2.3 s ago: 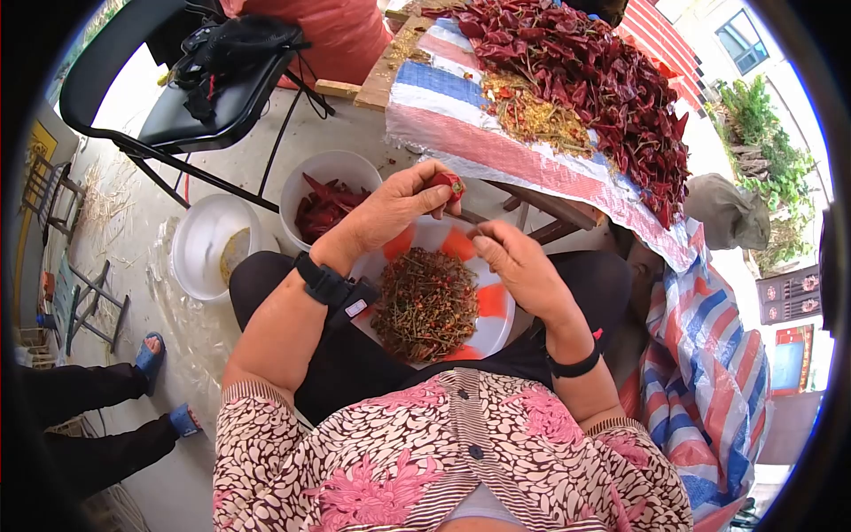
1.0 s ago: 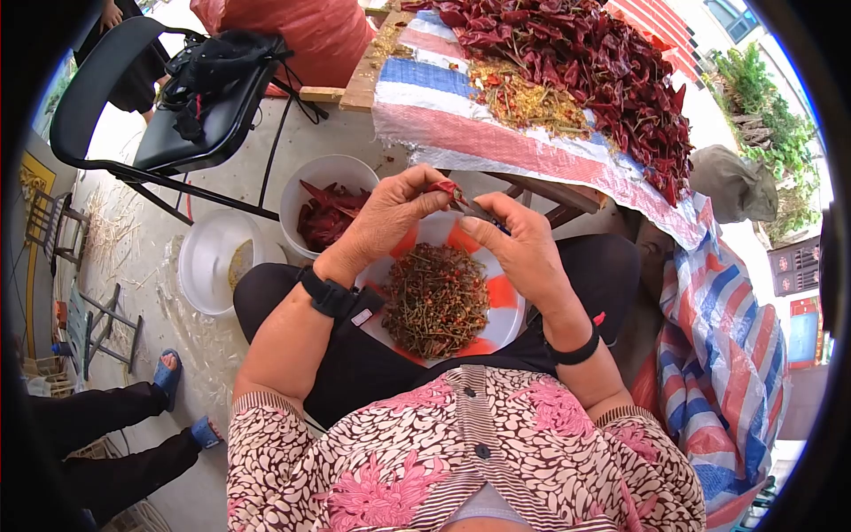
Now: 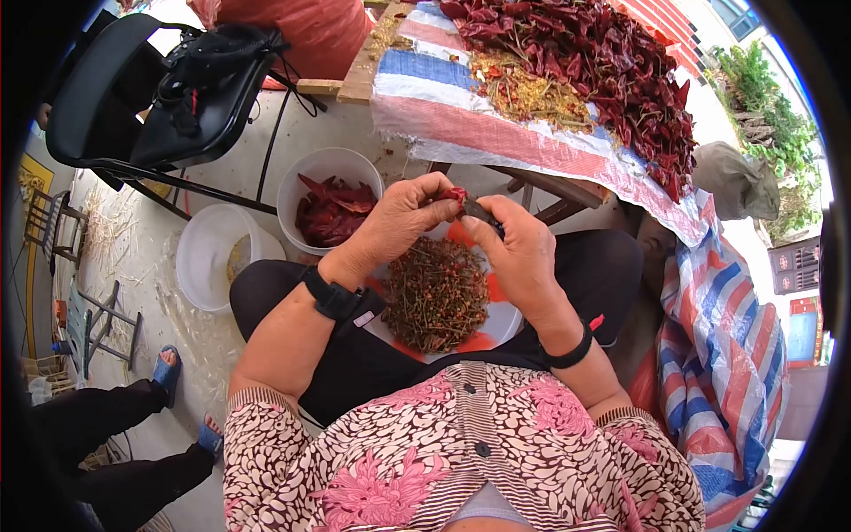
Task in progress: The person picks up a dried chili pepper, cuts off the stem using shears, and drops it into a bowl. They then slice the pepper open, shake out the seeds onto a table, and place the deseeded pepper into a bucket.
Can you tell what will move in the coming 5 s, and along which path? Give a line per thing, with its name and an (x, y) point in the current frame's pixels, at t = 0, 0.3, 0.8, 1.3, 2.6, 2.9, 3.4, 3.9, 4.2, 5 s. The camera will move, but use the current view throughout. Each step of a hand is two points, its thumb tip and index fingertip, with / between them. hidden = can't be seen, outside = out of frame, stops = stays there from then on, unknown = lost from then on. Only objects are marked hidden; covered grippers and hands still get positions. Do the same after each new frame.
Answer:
small blue-handled shears: (484, 214) (496, 250) (489, 252) (485, 225) (473, 268) (503, 270) (513, 271) hidden hidden hidden
dried red chili pepper: (453, 197) (459, 202) (458, 209) (455, 208) (448, 260) (440, 254) (421, 267) hidden hidden hidden
left hand: (461, 207)/(459, 207) (461, 210)/(464, 213) (459, 208)/(464, 216) (460, 206)/(466, 214) (450, 258)/(453, 271) (444, 252)/(439, 268) (425, 261)/(423, 270) (357, 222)/(354, 191) (390, 238)/(390, 216) (403, 243)/(406, 223)
right hand: (470, 225)/(479, 209) (484, 218)/(471, 231) (478, 227)/(465, 232) (467, 234)/(471, 222) (483, 263)/(464, 276) (471, 282)/(480, 252) (488, 285)/(484, 286) (561, 184)/(555, 179) (619, 107)/(620, 95) (622, 99)/(625, 109)

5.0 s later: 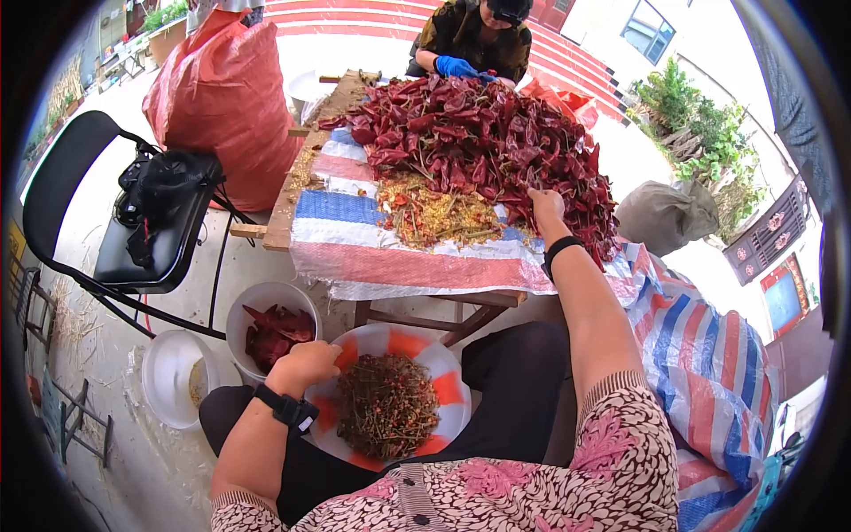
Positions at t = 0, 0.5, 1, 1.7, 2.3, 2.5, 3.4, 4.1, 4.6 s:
small blue-handled shears: hidden hidden hidden (424, 277) (407, 279) (398, 278) hidden (477, 260) hidden
bunch of dried red chili peppers: hidden hidden hidden (383, 259) (354, 259) (352, 260) hidden hidden hidden
dried red chili pepper: hidden hidden hidden hidden hidden hidden hidden (451, 225) (317, 301)
left hand: (335, 374)/(336, 354) (342, 372)/(348, 353) (345, 366)/(351, 345) (365, 292)/(362, 242) (345, 254)/(362, 246) (359, 267)/(368, 257) (301, 324)/(294, 296) (376, 307)/(386, 297) (321, 305)/(319, 296)
right hand: (530, 190)/(535, 198) (526, 191)/(535, 192) (546, 193)/(548, 193) (404, 262)/(402, 258) (389, 262)/(387, 263) (379, 267)/(376, 268) (520, 200)/(526, 190) (460, 235)/(459, 248) (421, 268)/(421, 264)

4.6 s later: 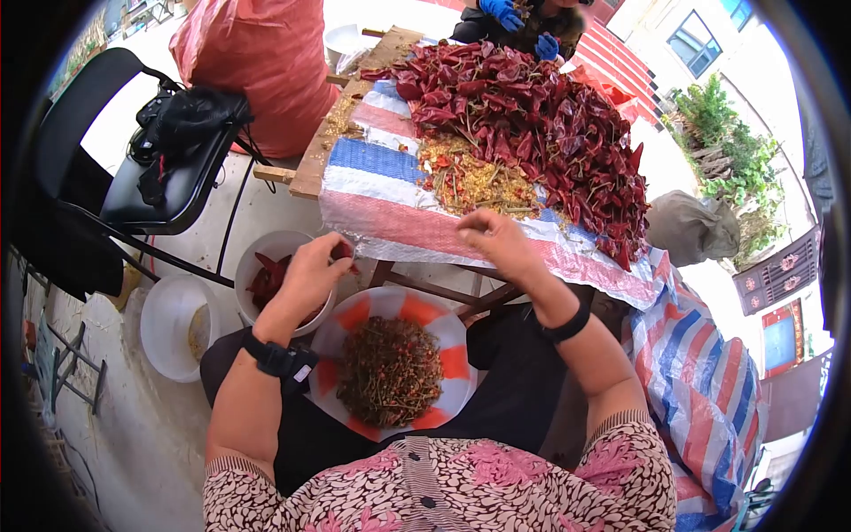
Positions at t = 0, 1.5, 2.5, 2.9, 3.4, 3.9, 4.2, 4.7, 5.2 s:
small blue-handled shears: hidden (447, 243) (456, 255) (449, 270) (427, 313) hidden hidden hidden hidden
dried red chili pepper: hidden (391, 242) (426, 252) (421, 268) (364, 305) hidden hidden hidden hidden
left hand: (348, 262)/(347, 251) (388, 242)/(396, 241) (421, 242)/(430, 239) (416, 259)/(422, 263) (356, 303)/(353, 307) (311, 290)/(309, 281) (326, 303)/(325, 292) (353, 310)/(359, 294) (373, 258)/(381, 247)
right hand: (462, 236)/(461, 232) (422, 223)/(413, 227) (449, 233)/(435, 231) (447, 248)/(434, 246) (410, 335)/(411, 325) (409, 364)/(407, 355) (411, 356)/(403, 353) (440, 126)/(434, 104) (425, 134)/(436, 114)

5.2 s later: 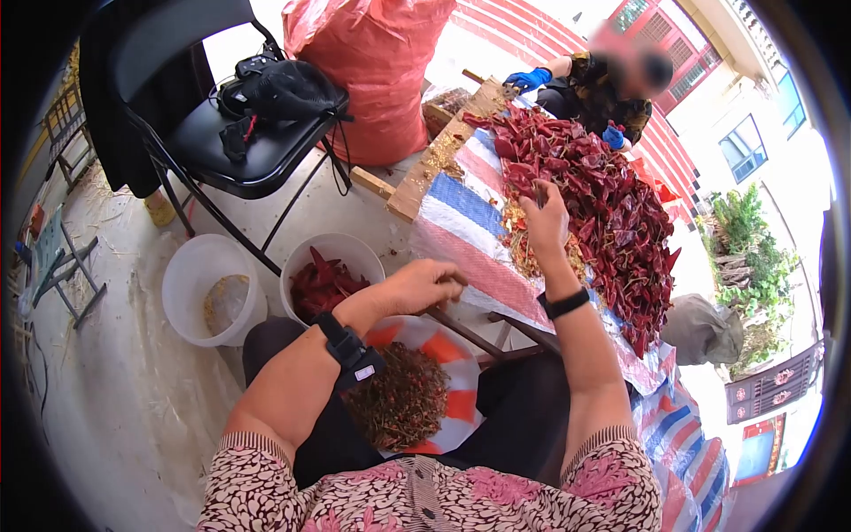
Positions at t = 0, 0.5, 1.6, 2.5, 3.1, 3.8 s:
small blue-handled shears: hidden (525, 305) (523, 306) hidden hidden (531, 332)
dried red chili pepper: hidden (475, 274) (515, 296) hidden hidden hidden
left hand: (461, 294)/(464, 286) (489, 280)/(493, 278) (515, 303)/(519, 291) (388, 292)/(396, 272) (415, 323)/(417, 310) (506, 293)/(514, 292)
right hand: (522, 198)/(535, 183) (500, 288)/(497, 279) (525, 281)/(519, 287) (518, 329)/(511, 320) (562, 220)/(571, 221) (520, 311)/(521, 302)

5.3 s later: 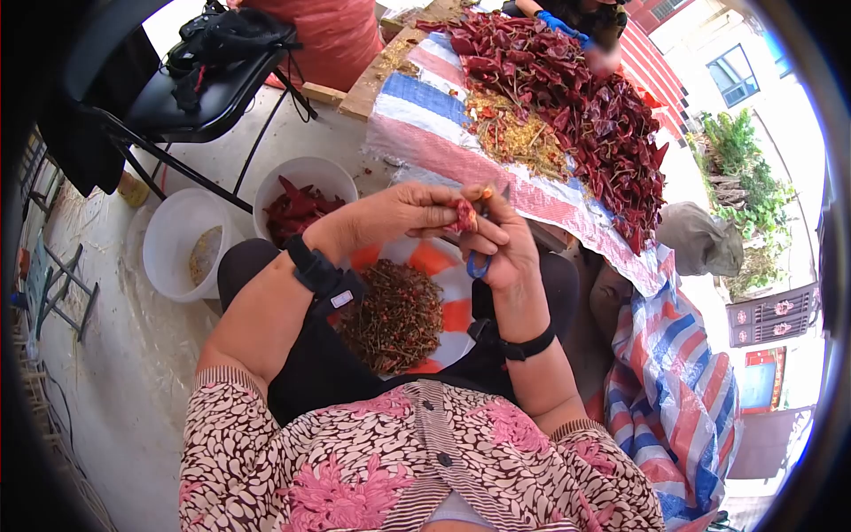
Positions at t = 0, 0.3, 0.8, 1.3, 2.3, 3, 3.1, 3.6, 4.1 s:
small blue-handled shears: (489, 231) hidden hidden hidden hidden (485, 158) (481, 159) (469, 160) (465, 210)
dried red chili pepper: (464, 217) (403, 204) hidden hidden hidden hidden hidden hidden hidden
dried red chili pepper: hidden hidden hidden hidden hidden (444, 144) (437, 147) (429, 170) (437, 199)
left hand: (458, 215)/(472, 220) (407, 211)/(408, 211) (348, 208)/(354, 196) (371, 210)/(374, 204) (424, 158)/(432, 155) (450, 154)/(455, 147) (448, 156)/(452, 152) (444, 183)/(442, 195) (437, 215)/(430, 214)
right hand: (500, 183)/(486, 189) (463, 257)/(466, 250) (506, 101)/(508, 95) (480, 78)/(487, 66) (508, 89)/(511, 85) (455, 148)/(455, 134) (453, 149)/(454, 136) (442, 150)/(444, 159) (450, 177)/(445, 188)

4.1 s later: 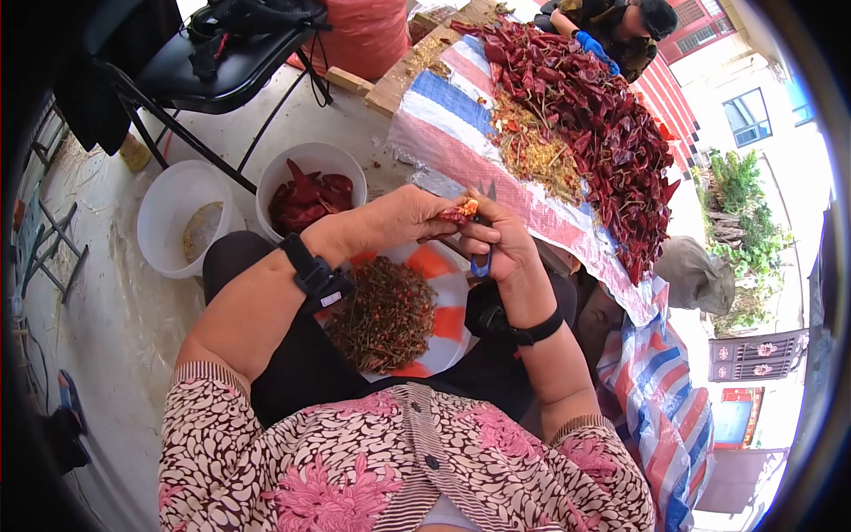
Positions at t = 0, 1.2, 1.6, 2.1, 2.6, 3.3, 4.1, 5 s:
small blue-handled shears: (485, 226) hidden hidden (519, 195) (518, 202) (497, 215) hidden (569, 195)
dried red chili pepper: hidden hidden hidden (471, 151) (472, 187) (482, 204) hidden hidden
left hand: (458, 229)/(450, 226) (346, 217)/(351, 197) (365, 227)/(368, 216) (451, 163)/(473, 131) (473, 186)/(478, 191) (478, 202)/(479, 206) (358, 234)/(362, 221) (432, 193)/(447, 165)
right hand: (475, 190)/(468, 201) (514, 149)/(511, 142) (532, 88)/(528, 90) (500, 167)/(495, 166) (488, 185)/(493, 167) (502, 174)/(493, 185) (543, 138)/(548, 133) (559, 164)/(556, 167)

